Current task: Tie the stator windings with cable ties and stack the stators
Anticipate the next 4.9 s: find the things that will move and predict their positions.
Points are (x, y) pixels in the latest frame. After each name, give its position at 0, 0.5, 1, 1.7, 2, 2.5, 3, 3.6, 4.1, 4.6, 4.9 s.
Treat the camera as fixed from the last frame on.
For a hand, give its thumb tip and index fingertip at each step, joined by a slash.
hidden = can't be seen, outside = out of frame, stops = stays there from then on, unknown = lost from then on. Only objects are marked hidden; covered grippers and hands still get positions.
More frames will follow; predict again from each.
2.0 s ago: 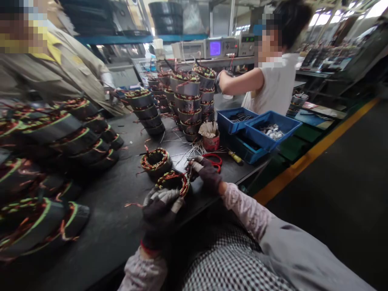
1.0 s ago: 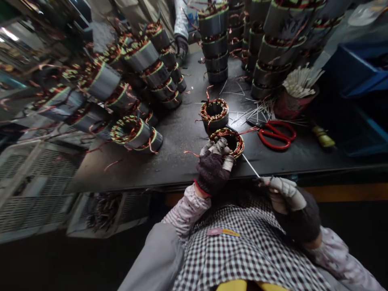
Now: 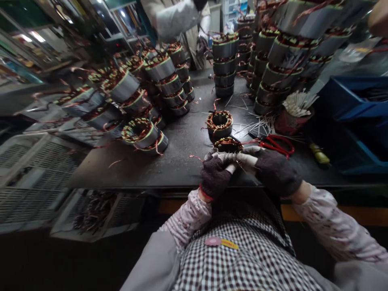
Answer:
white cable tie: (238, 161) (248, 176) (241, 167) (241, 163) (240, 163) (240, 165) (234, 150) (243, 143) hidden hidden hidden
white cable tie: hidden hidden hidden hidden hidden hidden hidden hidden (306, 116) (244, 175) (240, 167)
left hand: (236, 161)/(238, 160) (235, 161)/(237, 163) (235, 161)/(237, 160) (237, 162)/(240, 161) (237, 164)/(240, 162) (239, 163)/(241, 161) (243, 172)/(244, 165) (220, 161)/(230, 168) (233, 166)/(235, 165) (231, 159)/(231, 151) (234, 157)/(235, 159)
right hand: (246, 161)/(237, 156) (269, 145)/(267, 146) (243, 169)/(241, 167) (239, 164)/(242, 165) (238, 164)/(238, 164) (243, 163)/(242, 164) (245, 133)/(245, 138) (238, 153)/(237, 140) (320, 111)/(318, 114) (255, 193)/(251, 190) (244, 169)/(244, 167)

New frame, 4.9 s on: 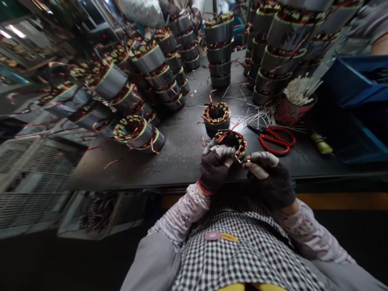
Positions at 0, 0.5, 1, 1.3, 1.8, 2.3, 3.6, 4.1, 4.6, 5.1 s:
white cable tie: (239, 162) (237, 157) (241, 166) (239, 163) (237, 160) (238, 129) hidden hidden hidden hidden
white cable tie: hidden hidden hidden hidden hidden hidden (244, 167) (240, 158) (240, 156) (239, 152)
left hand: (233, 152)/(234, 153) (234, 157)/(237, 154) (235, 156)/(236, 154) (243, 165)/(237, 155) (234, 158)/(235, 154) (236, 160)/(235, 157) (231, 147)/(239, 144) (229, 150)/(236, 146) (235, 153)/(238, 151) (237, 153)/(240, 150)
right hand: (244, 164)/(244, 162) (237, 155)/(233, 154) (258, 154)/(256, 156) (240, 172)/(236, 176) (239, 168)/(234, 169) (239, 128)/(237, 136) (254, 186)/(249, 178) (242, 161)/(243, 160) (240, 156)/(240, 155) (238, 153)/(235, 152)

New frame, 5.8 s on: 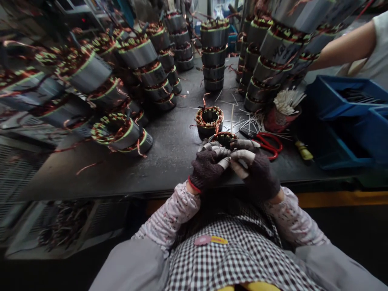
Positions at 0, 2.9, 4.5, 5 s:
copper-wound steel stator: (222, 145) (230, 150) (211, 99) (211, 99)
copper-wound steel stator: (115, 133) (115, 133) hidden (145, 141)
red-handled scissors: (264, 143) (263, 150) (254, 144) (253, 144)
left hand: (227, 157)/(230, 154) (234, 171)/(231, 151) unknown
right hand: (231, 159)/(227, 159) (259, 154)/(263, 150) (256, 145)/(250, 136) (254, 143)/(255, 141)

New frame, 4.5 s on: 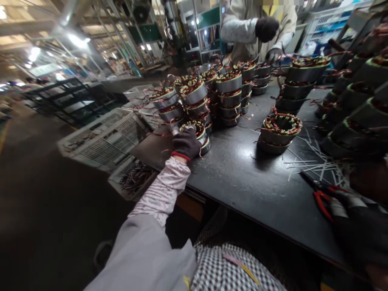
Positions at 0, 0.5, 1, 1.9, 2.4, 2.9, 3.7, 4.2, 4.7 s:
copper-wound steel stator: hidden (208, 147) (283, 198) (285, 194) (285, 194) (283, 193) (281, 190) stops
red-handled scissors: (324, 196) (322, 194) (321, 191) (341, 202) stops
white cable tie: hidden hidden hidden hidden hidden (289, 225) (288, 209) (285, 206) (293, 216)
right hand: (328, 198)/(321, 182) (327, 194)/(326, 192) (306, 188)/(312, 174) outside unknown

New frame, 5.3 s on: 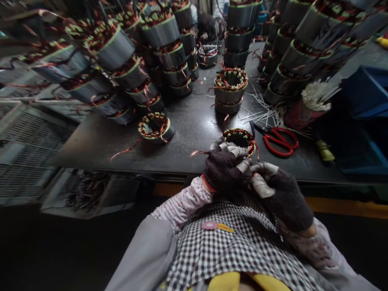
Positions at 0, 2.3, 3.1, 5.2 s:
white cable tie: (250, 167) (272, 144) hidden hidden
left hand: (250, 159)/(248, 155) (228, 160)/(242, 163) (240, 153)/(243, 149) (244, 152)/(243, 154)
right hand: (251, 170)/(249, 172) (311, 121)/(312, 122) unknown

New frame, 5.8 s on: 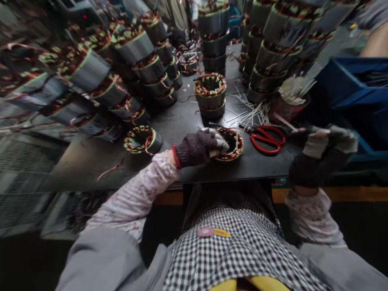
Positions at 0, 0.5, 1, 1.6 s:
left hand: (219, 151)/(227, 153) (221, 157)/(225, 143) (221, 153)/(225, 148) (227, 158)/(229, 155)

